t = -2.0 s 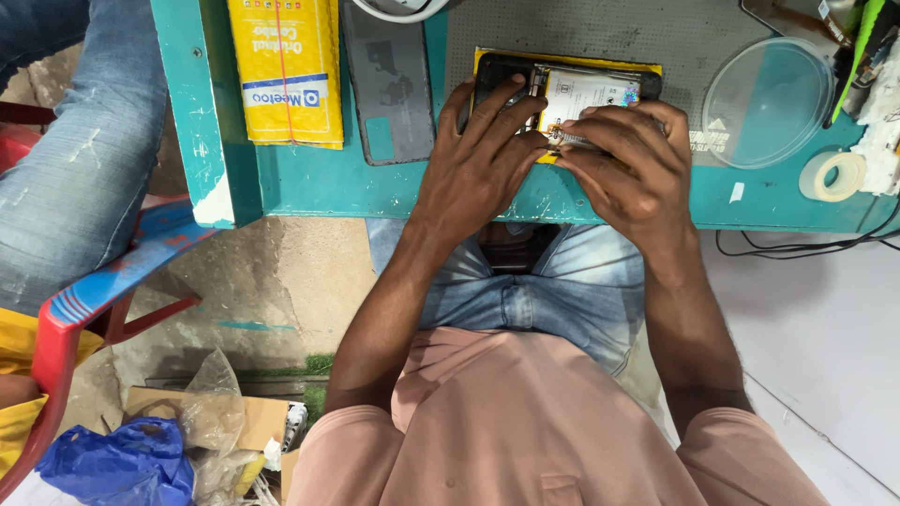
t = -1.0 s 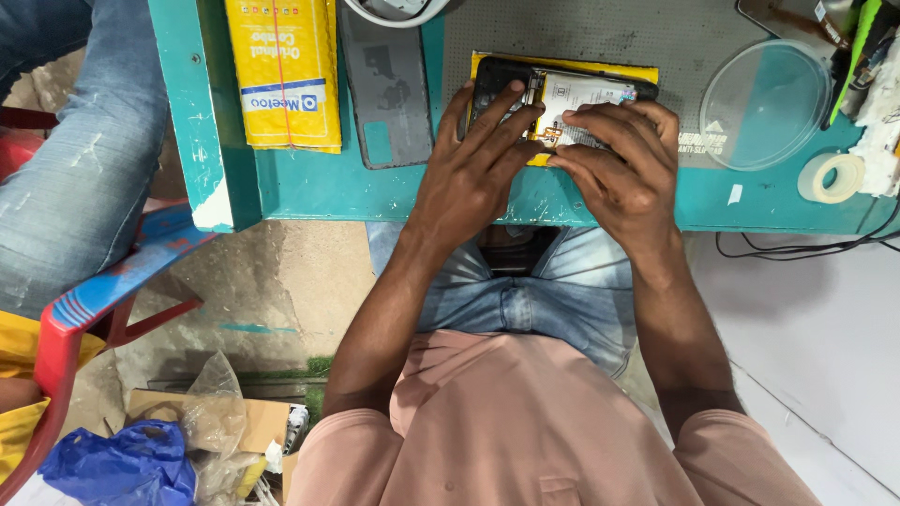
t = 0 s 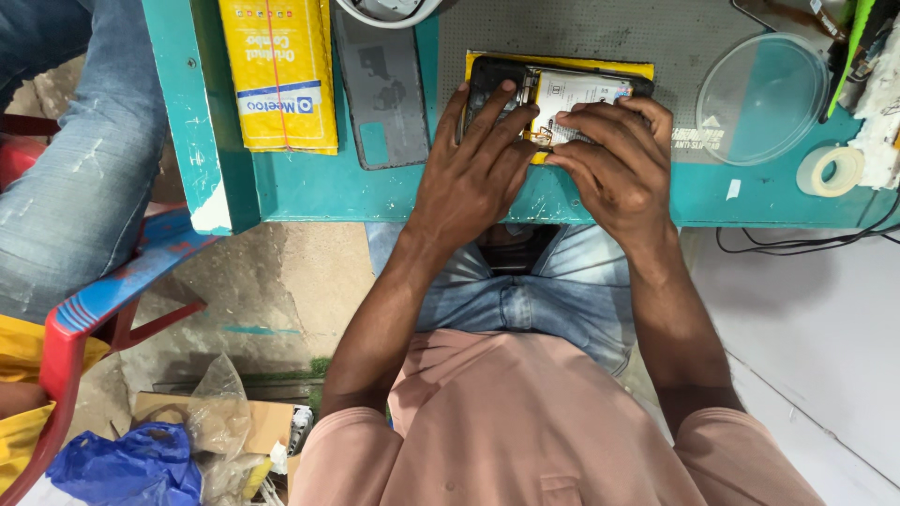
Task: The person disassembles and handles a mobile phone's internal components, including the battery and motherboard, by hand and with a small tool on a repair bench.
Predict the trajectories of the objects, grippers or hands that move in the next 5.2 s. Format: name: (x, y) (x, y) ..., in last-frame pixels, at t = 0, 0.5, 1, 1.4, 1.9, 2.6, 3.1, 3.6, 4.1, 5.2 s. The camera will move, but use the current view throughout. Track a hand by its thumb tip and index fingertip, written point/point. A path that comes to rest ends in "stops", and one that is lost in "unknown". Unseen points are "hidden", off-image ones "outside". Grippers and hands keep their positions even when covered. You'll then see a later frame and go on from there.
black opened smartphone: (560, 108) (560, 110) (563, 107) (566, 107) (563, 105) (553, 99) (543, 100) (529, 108) (528, 115) (535, 127)
left hand: (530, 159)/(527, 144) (530, 163)/(527, 148) (527, 153)/(528, 145) (531, 153)/(525, 142) (507, 151)/(508, 107) (503, 148)/(508, 116) (502, 144)/(509, 117) (503, 150)/(501, 110) (493, 160)/(502, 87) (504, 172)/(500, 103)
right hand: (548, 157)/(558, 151) (547, 157)/(560, 151) (550, 156)/(560, 145) (550, 153)/(548, 151) (544, 151)/(548, 151) (533, 151)/(540, 140) (528, 146)/(537, 142) (533, 155)/(545, 80) (539, 166)/(566, 77) (553, 174)/(558, 92)

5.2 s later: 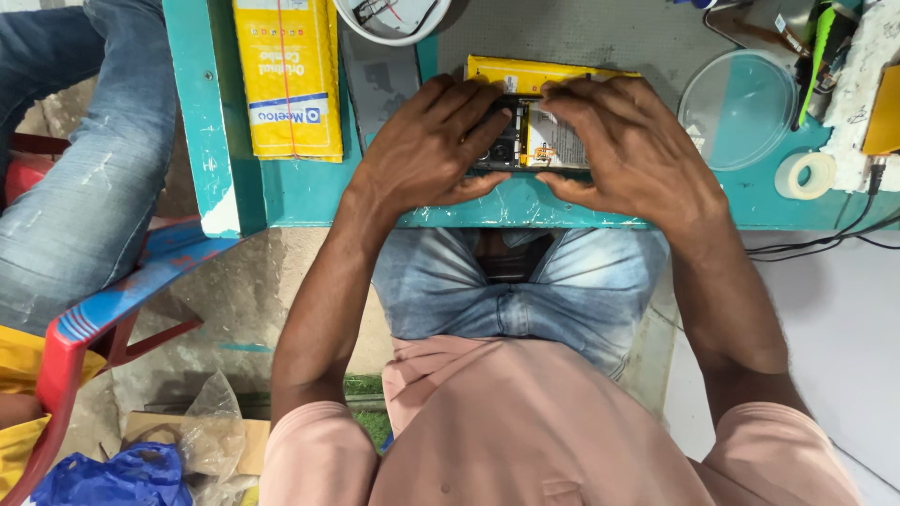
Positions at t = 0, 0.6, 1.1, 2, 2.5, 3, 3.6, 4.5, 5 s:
black opened smartphone: (532, 134) (538, 120) (549, 113) stops
left hand: (503, 177)/(498, 112) (505, 151)/(502, 98) (510, 136)/(528, 111) (529, 140)/(540, 111) (530, 137)/(534, 114) (527, 133)/(537, 108) (528, 138)/(537, 106) (531, 137)/(534, 112) (528, 138)/(534, 113)
right hand: (549, 179)/(552, 100) (568, 153)/(563, 116) (569, 137)/(563, 100) (567, 137)/(564, 99) (557, 138)/(575, 112) (572, 123)/(569, 102) (569, 131)/(573, 102) (575, 120)/(568, 96) (564, 131)/(564, 106)

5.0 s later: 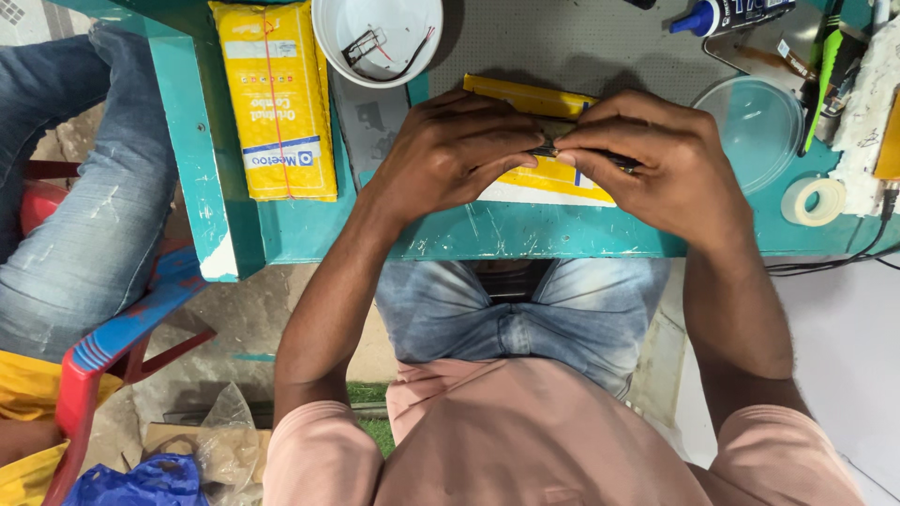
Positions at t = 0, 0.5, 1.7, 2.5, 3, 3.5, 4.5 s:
black opened smartphone: (550, 143) (548, 145) (522, 127) (539, 139) (537, 155) stops
flat yellow padded envelope: (544, 138) (544, 138) (544, 138) (544, 138) (544, 138) (544, 138) (533, 171)
left hand: (527, 166)/(533, 141) (528, 168)/(533, 140) (483, 146)/(491, 111) (518, 155)/(529, 131) (504, 174)/(525, 154) (511, 174)/(523, 155) (505, 174)/(517, 152)
right hand: (563, 161)/(563, 136) (574, 160)/(566, 143) (556, 153)/(558, 128) (553, 154)/(557, 129) (547, 178)/(551, 150) (550, 173)/(550, 149) (551, 165)/(557, 147)

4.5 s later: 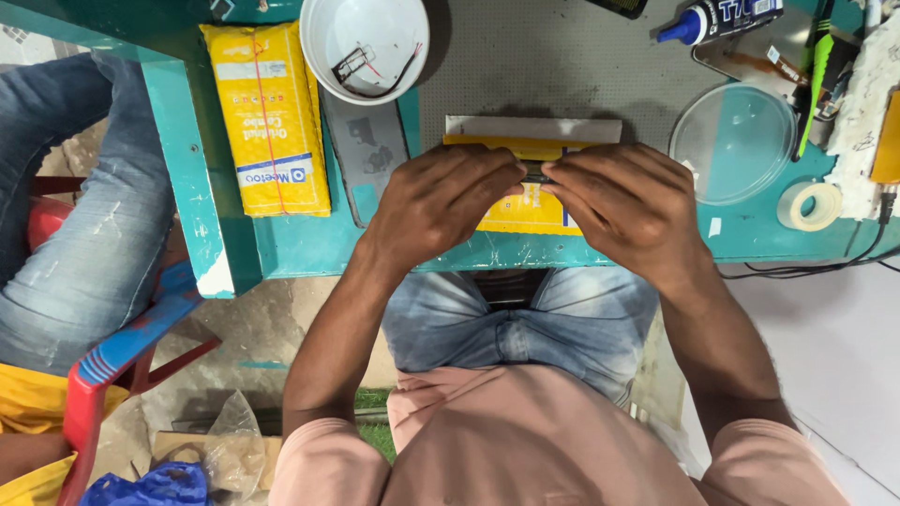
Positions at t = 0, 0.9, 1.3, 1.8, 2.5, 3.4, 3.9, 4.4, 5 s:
black opened smartphone: (536, 171) (532, 191) (530, 194) stops
left hand: (503, 191)/(514, 171) (507, 208)/(511, 191) (507, 211)/(510, 193) (506, 217)/(514, 200) (506, 217)/(515, 201) (495, 217)/(513, 202) (503, 217)/(515, 200) (509, 222)/(514, 206) (511, 220)/(517, 201)
right hand: (548, 182)/(555, 165) (548, 204)/(547, 187) (542, 215)/(546, 184) (548, 208)/(543, 187) (551, 202)/(539, 186) (545, 223)/(543, 193) (543, 219)/(542, 196) (547, 222)/(550, 192) (544, 216)/(548, 202)

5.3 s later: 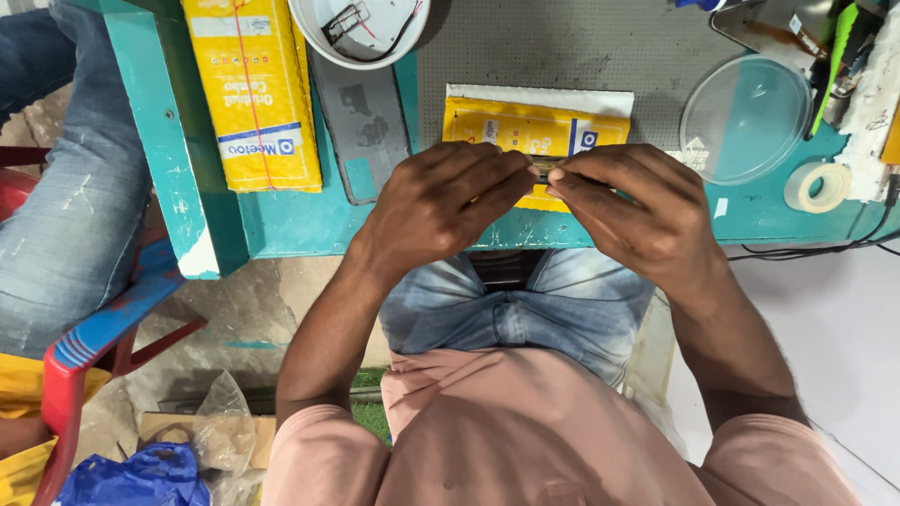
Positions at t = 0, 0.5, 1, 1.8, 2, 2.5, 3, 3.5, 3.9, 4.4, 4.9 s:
black opened smartphone: (540, 169) (548, 167) (554, 168) (557, 171) (555, 170) (554, 171) (553, 171) (554, 168) (550, 168) (548, 168) (587, 159)
left hand: (500, 196)/(531, 172) (497, 203)/(536, 170) (497, 203)/(536, 175) (495, 206)/(540, 179) (494, 206)/(538, 176) (495, 205)/(536, 176) (495, 205)/(532, 179) (496, 203)/(534, 178) (493, 204)/(537, 175) (492, 188)/(534, 169) (507, 165)/(539, 136)
right hand: (560, 185)/(560, 178) (579, 203)/(586, 154) (645, 173)/(646, 161) (625, 187)/(645, 169) (610, 199)/(632, 176) (602, 190)/(616, 185) (593, 185)/(605, 181) (581, 185)/(590, 182) (594, 200)/(612, 173) (625, 167)/(631, 156) (674, 132)/(688, 111)

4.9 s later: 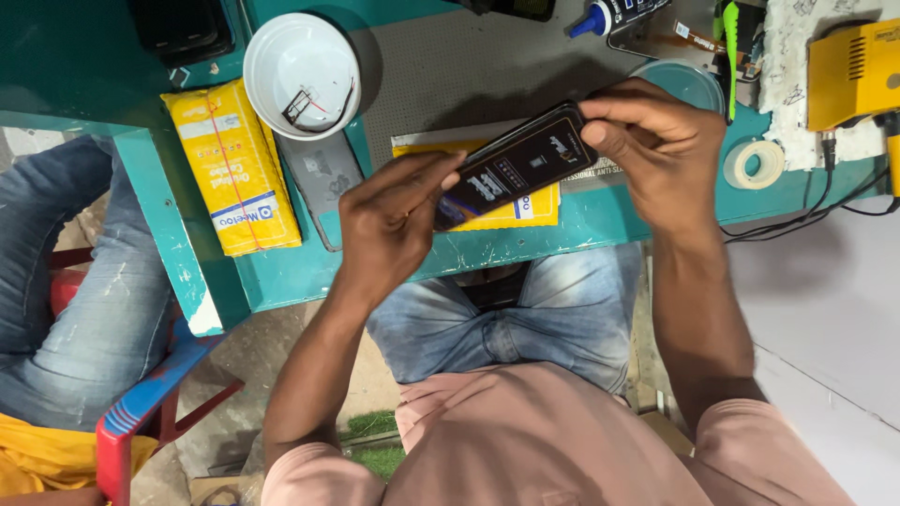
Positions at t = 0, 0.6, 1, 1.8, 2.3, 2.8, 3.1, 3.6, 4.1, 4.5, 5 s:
black opened smartphone: (509, 166) (540, 359) (544, 370) (532, 354) (536, 359) (538, 359) (537, 359) (535, 359) (533, 363) (523, 364) (520, 368)
left hand: (443, 181)/(457, 152) (502, 377)/(502, 359) (499, 392)/(496, 379) (500, 369)/(500, 363) (504, 372)/(504, 369) (509, 378)/(506, 373) (508, 380)/(502, 377) (495, 356)/(506, 349) (512, 344)/(511, 322) (499, 347)/(499, 327) (491, 350)/(489, 330)
right hand: (581, 132)/(587, 112) (557, 320)/(556, 307) (580, 356)/(579, 334) (557, 321)/(549, 311) (543, 323)/(544, 315) (536, 333)/(536, 320) (534, 333)/(535, 322) (529, 328)/(530, 319) (535, 333)/(530, 321) (552, 332)/(549, 322) (555, 347)/(555, 334)

